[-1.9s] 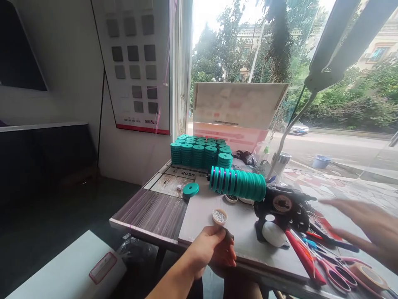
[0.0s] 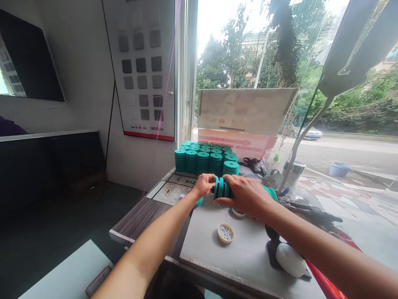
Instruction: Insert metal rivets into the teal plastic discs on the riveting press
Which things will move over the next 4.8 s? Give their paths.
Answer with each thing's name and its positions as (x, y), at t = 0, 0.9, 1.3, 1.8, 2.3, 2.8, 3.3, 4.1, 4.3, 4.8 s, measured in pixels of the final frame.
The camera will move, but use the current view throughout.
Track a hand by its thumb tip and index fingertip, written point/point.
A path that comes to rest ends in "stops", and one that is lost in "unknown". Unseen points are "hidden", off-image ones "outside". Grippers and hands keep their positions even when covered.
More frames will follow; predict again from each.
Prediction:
left hand: (223, 181)/(220, 186) (216, 176)/(214, 176) (211, 190)/(207, 194) (208, 215)/(208, 218) (230, 216)/(225, 218) (223, 201)/(216, 207) (219, 170)/(222, 177) (219, 202)/(217, 176) (220, 203)/(217, 175) (223, 221)/(222, 218)
right hand: (216, 199)/(226, 186) (217, 200)/(227, 188) (217, 200)/(227, 189) (217, 200)/(225, 187) (217, 201)/(225, 186) (218, 199)/(224, 186) (220, 198)/(225, 184) (222, 185)/(225, 194) (221, 189)/(223, 195) (234, 195)/(231, 184)

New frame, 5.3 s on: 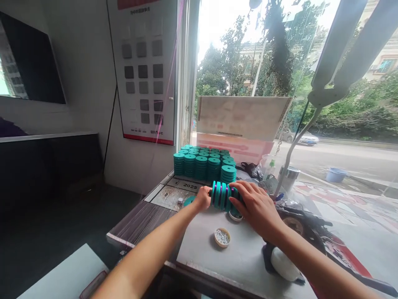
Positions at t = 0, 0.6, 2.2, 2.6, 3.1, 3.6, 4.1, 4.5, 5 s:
right hand: (230, 197)/(229, 188) (230, 191)/(230, 184) (220, 181)/(224, 186) (225, 180)/(221, 184) (221, 179)/(220, 176) (224, 177)/(223, 182) (225, 199)/(225, 207) (232, 201)/(229, 196) (242, 190)/(238, 194)

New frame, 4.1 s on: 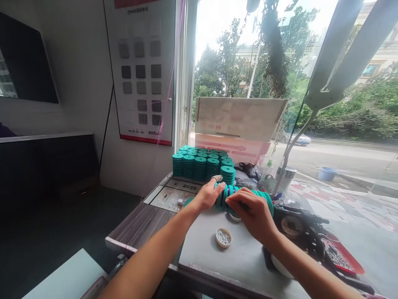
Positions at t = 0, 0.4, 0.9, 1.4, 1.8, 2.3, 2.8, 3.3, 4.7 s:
left hand: (224, 183)/(223, 178) (215, 185)/(215, 183) (247, 250)/(248, 259) unknown
right hand: (229, 200)/(229, 208) (237, 202)/(233, 197) (245, 191)/(241, 194) (239, 194)/(236, 193) (232, 181)/(234, 184) (227, 194)/(231, 186) (226, 205)/(234, 193) stops

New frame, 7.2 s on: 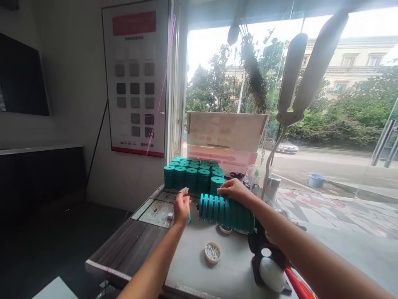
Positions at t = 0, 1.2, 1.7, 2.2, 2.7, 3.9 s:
thin purple fishing line: hidden (142, 212) (120, 261) outside outside outside
left hand: (194, 190)/(194, 185) (143, 215)/(140, 206) (125, 265)/(121, 253) outside/(125, 295) outside/(128, 297) outside

